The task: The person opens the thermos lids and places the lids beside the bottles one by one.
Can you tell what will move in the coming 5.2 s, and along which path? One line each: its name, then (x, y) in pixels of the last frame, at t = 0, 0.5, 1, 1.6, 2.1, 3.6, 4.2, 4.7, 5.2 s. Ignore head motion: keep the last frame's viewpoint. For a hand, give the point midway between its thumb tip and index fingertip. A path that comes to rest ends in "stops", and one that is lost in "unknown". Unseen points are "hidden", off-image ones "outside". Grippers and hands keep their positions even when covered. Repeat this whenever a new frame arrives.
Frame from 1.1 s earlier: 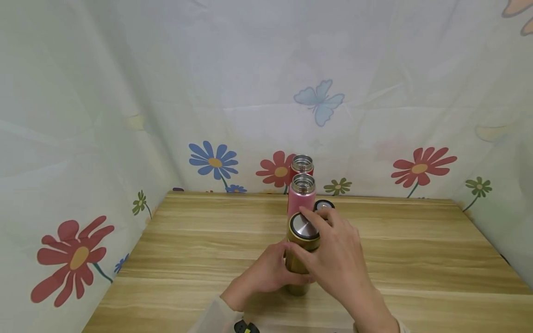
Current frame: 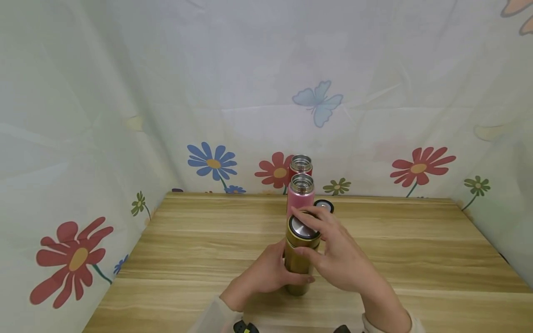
gold thermos lid: (303, 230) (303, 230) (304, 231) (304, 230) (303, 230) (304, 222) (319, 223) (329, 229) (332, 237)
right hand: (287, 227) (289, 229) (288, 229) (290, 226) (290, 227) (291, 219) (307, 218) (317, 223) (322, 232)

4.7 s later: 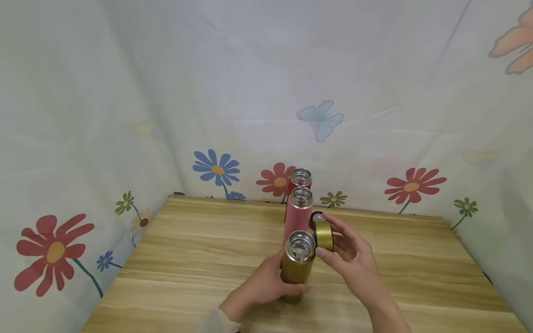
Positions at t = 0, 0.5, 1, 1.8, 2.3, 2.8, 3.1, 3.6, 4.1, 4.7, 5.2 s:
gold thermos bottle: (296, 268) (295, 266) (295, 266) (294, 265) (292, 262) (292, 260) (290, 259) (283, 256) (273, 254) (257, 247) (244, 240)
gold thermos lid: (324, 237) (327, 244) (322, 256) (318, 266) (319, 271) (322, 271) (322, 271) (317, 270) (311, 269) (299, 266) (289, 261)
left hand: (299, 266) (296, 267) (294, 268) (294, 268) (294, 262) (293, 260) (291, 259) (284, 257) (274, 255) (259, 249) (245, 241)
right hand: (314, 230) (318, 239) (312, 251) (308, 262) (306, 263) (308, 265) (310, 267) (305, 265) (300, 265) (289, 262) (278, 257)

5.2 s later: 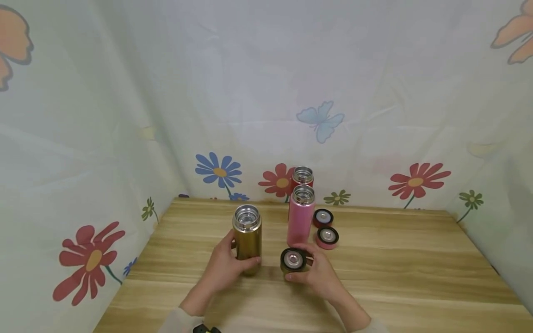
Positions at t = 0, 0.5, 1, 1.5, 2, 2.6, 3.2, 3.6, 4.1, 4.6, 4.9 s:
gold thermos bottle: (248, 241) (243, 236) (239, 231) (235, 228) (234, 222) (232, 216) (231, 209) (232, 204) stops
gold thermos lid: (293, 261) (286, 256) (279, 251) (272, 245) (266, 237) (264, 227) (263, 221) stops
left hand: (249, 242) (244, 237) (241, 232) (238, 228) (235, 224) (233, 218) (232, 211) (232, 207) (232, 205) (230, 205) (225, 207)
right hand: (283, 257) (276, 253) (271, 247) (264, 241) (260, 232) (258, 223) (258, 216) (258, 216) (258, 215) (260, 216) (259, 219)

